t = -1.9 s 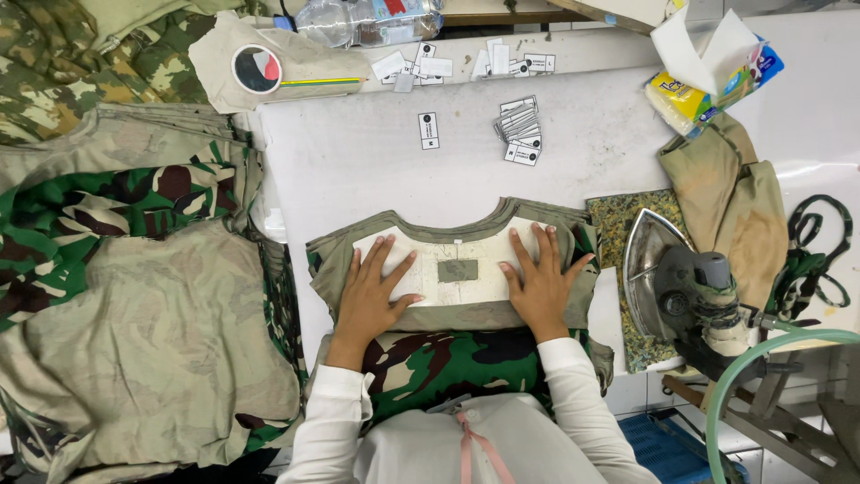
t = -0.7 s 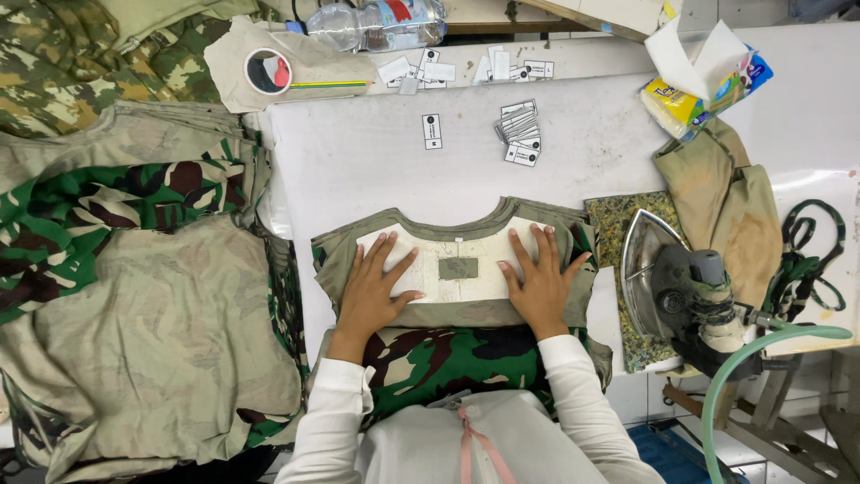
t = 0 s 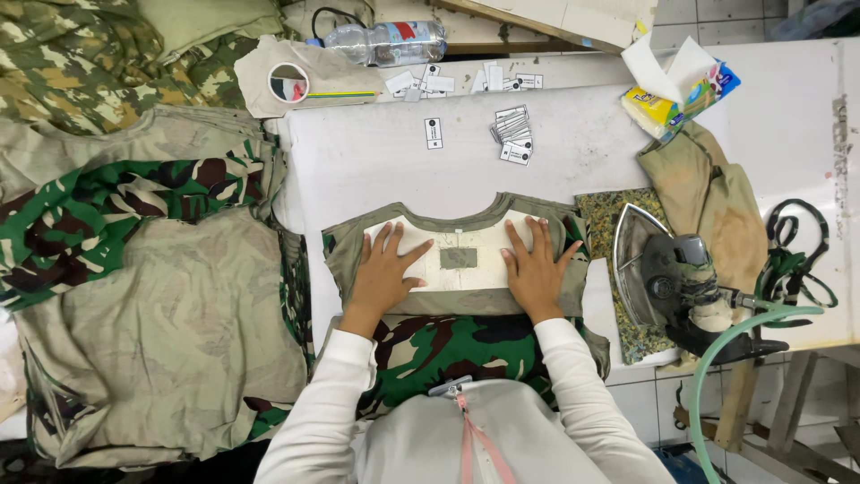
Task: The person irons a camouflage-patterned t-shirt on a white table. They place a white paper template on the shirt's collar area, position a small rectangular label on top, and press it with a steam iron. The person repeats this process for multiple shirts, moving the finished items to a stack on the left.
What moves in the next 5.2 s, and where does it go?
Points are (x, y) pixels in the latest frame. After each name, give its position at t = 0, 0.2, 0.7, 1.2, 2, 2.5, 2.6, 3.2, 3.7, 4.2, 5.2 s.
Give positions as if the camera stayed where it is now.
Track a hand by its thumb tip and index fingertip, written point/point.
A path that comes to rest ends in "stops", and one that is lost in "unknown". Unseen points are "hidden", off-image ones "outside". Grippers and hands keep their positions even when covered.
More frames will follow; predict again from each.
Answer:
white paper template with cutout: (458, 258) (459, 258) (455, 259) (455, 259) (455, 259) (455, 259) (455, 259) (455, 259) (455, 259) (455, 258) (268, 284)
steam iron with green hose: (665, 278) (665, 278) (665, 278) (665, 278) (665, 278) (665, 274) (648, 268) (502, 267) (483, 265) (532, 264) (652, 262)
small white printed label: (433, 133) (433, 133) (430, 131) (454, 225) (459, 256) (463, 258) (462, 257) (455, 258) (457, 256) stops
left hand: (424, 285)/(430, 245) (425, 284)/(430, 246) (422, 284)/(429, 246) (423, 285)/(431, 246) (426, 286)/(445, 260) (427, 282)/(448, 256) (426, 282)/(449, 255) (427, 286)/(446, 258) (430, 283)/(430, 237) (390, 271)/(352, 245) (393, 416)/(387, 394)
right hand: (503, 251)/(506, 225) (503, 249)/(507, 227) (423, 141)/(435, 139) (461, 227)/(449, 221) (465, 258)/(483, 245) (672, 256)/(701, 247) (649, 258)/(677, 239) (489, 266)/(506, 247) (464, 252)/(483, 239) (520, 246)/(544, 239) (646, 230)/(678, 213)

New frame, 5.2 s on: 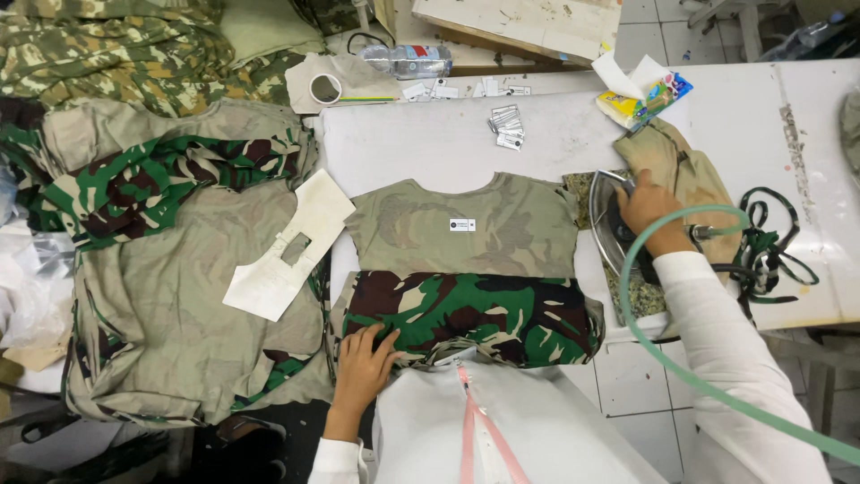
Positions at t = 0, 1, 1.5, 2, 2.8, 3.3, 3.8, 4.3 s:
camouflage t-shirt panel: (465, 312) (467, 309) (469, 312) (464, 251) (454, 227) stops
left hand: (402, 351)/(397, 331) (412, 346)/(417, 342) (408, 318)/(415, 321) (395, 226)/(402, 232) (477, 245)/(492, 224) (502, 254)/(522, 233) (504, 255)/(522, 237) (411, 208)/(411, 184)
right hand: (619, 190)/(644, 176) (550, 338)/(560, 344) (480, 336)/(489, 319) (570, 244)/(558, 237) (520, 182)/(533, 172) (566, 188)/(576, 179) (517, 173)/(516, 183) (506, 201)/(514, 175)

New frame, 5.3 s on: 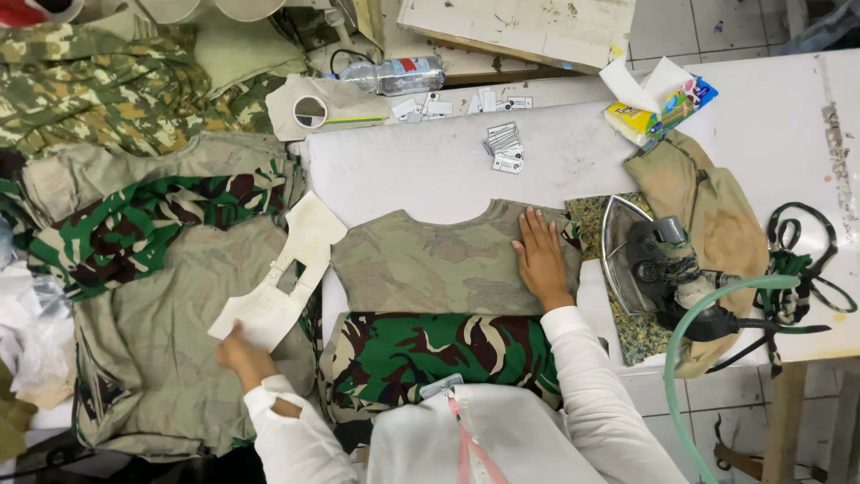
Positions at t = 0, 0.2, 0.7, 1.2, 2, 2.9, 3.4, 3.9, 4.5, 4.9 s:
white paper template with cutout: (288, 276) (266, 252) (456, 257) stops
small white printed label: hidden hidden hidden hidden hidden hidden hidden hidden (505, 165) (466, 198)
small white printed label: hidden hidden hidden hidden hidden hidden hidden hidden (506, 159) (474, 190)
left hand: (242, 313)/(231, 326) (218, 298)/(216, 293) (383, 228)/(380, 223) (418, 260)/(422, 235) (427, 277)/(420, 235) (426, 274)/(419, 236) (424, 274)/(419, 237) (424, 274)/(420, 237) (421, 280)/(429, 249) (422, 280)/(428, 249)
right hand: (513, 242)/(519, 216) (524, 236)/(529, 210) (570, 232)/(597, 207) (520, 248)/(503, 227) (487, 249)/(501, 223) (488, 250)/(499, 224) (489, 251)/(500, 225) (490, 252)/(501, 226) (506, 181)/(513, 154) (498, 169)/(500, 149)

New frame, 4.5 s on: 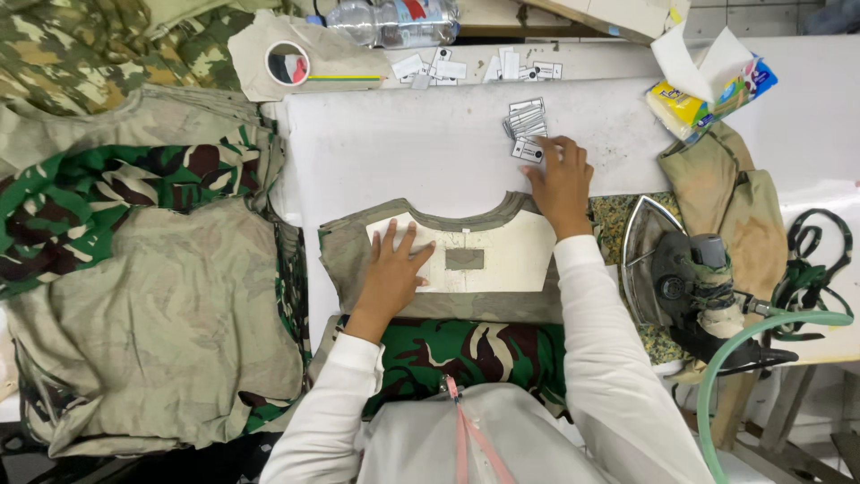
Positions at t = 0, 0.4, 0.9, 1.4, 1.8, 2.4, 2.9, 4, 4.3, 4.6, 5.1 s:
white paper template with cutout: (464, 258) (464, 258) (464, 258) (464, 258) (464, 258) (464, 258) (464, 258) (441, 254) (456, 265) (279, 247) (229, 282)
steam iron with green hose: (680, 276) (680, 276) (680, 276) (680, 276) (680, 276) (680, 276) (652, 272) (481, 255) (548, 269) (495, 291) (506, 265)
small white printed label: (527, 153) (478, 189) (469, 223) (460, 256) (464, 256) (466, 256) (467, 256) (464, 249) stops
small white printed label: (529, 147) (488, 178) stops
left hand: (422, 283)/(433, 247) (424, 284)/(432, 248) (423, 284)/(432, 248) (424, 288)/(441, 255) (425, 289)/(446, 266) (426, 287)/(446, 264) (421, 281)/(449, 261) (402, 268)/(361, 241) (395, 289)/(351, 258) (252, 326)/(190, 341) (401, 402)/(398, 370)
right hand: (524, 170)/(537, 139) (518, 157)/(524, 134) (475, 185)/(470, 178) (470, 263)/(477, 252) (476, 263)/(493, 246) (486, 262)/(503, 243) (659, 268)/(687, 247) (462, 233)/(486, 221) (548, 248)/(576, 241) (476, 308)/(495, 278) (488, 257)/(514, 241)

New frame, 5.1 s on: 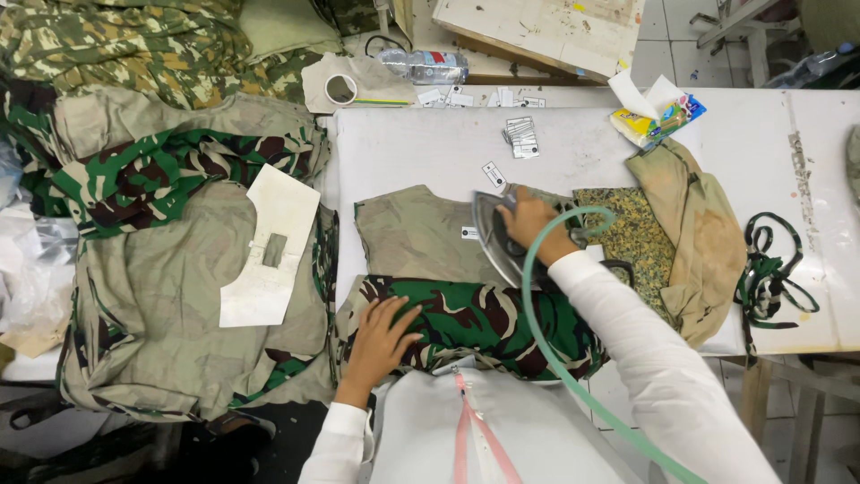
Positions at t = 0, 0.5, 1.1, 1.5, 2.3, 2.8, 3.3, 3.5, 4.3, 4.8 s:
steam iron with green hose: (511, 241) (663, 269) (668, 261) stops
camouflage t-shirt panel: (470, 321) (475, 324) (471, 316) (472, 315) (478, 251) (471, 246) stops
left hand: (422, 335)/(421, 306) (417, 317)/(408, 331) (428, 330)/(431, 313) (398, 315)/(414, 311) (417, 199)/(415, 211) (489, 240)/(500, 218) (403, 204)/(397, 182) (396, 205)/(385, 181) (448, 217)/(455, 191) (407, 234)/(415, 214)
right hand: (497, 216)/(517, 207) (654, 237)/(690, 200) (540, 341)/(536, 349) (506, 344)/(506, 338) (573, 240)/(566, 230) (531, 198)/(531, 193) (514, 202)/(529, 174) (446, 195)/(444, 180) (469, 218)/(464, 192) (514, 212)/(523, 187)

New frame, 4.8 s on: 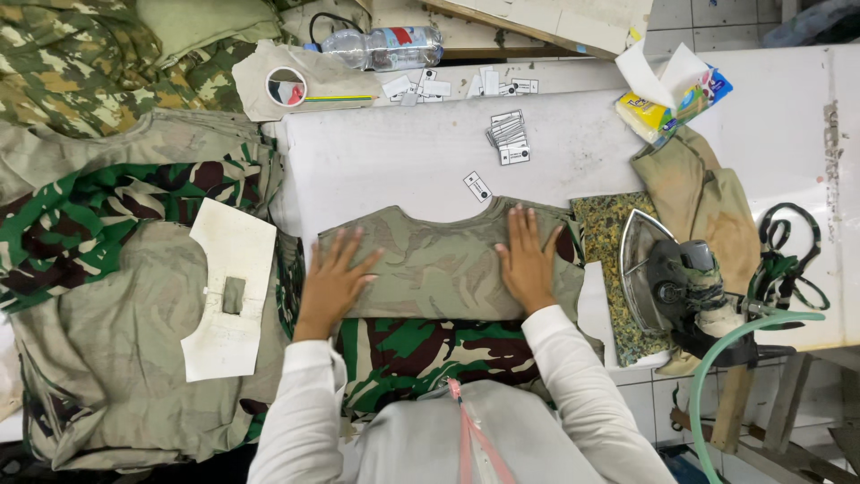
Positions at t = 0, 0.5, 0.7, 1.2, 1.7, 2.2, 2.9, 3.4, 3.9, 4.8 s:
white paper template with cutout: (232, 294) (232, 294) (236, 287) (351, 328) (460, 261) (461, 252) (461, 245) (462, 244) (461, 246) (459, 253)
left hand: (376, 276)/(385, 249) (184, 346)/(138, 378) (197, 336)/(155, 367) (220, 390)/(216, 366) (394, 240)/(365, 221) (426, 274)/(415, 235) (426, 266)/(416, 230) (428, 265)/(416, 228) (428, 267)/(415, 231) (430, 280)/(423, 235)
right hand: (499, 241)/(509, 209) (507, 239)/(517, 209) (509, 241)/(525, 210) (519, 232)/(546, 204) (501, 261)/(513, 226) (504, 246)/(515, 217) (492, 248)/(511, 218) (493, 246)/(506, 217) stops

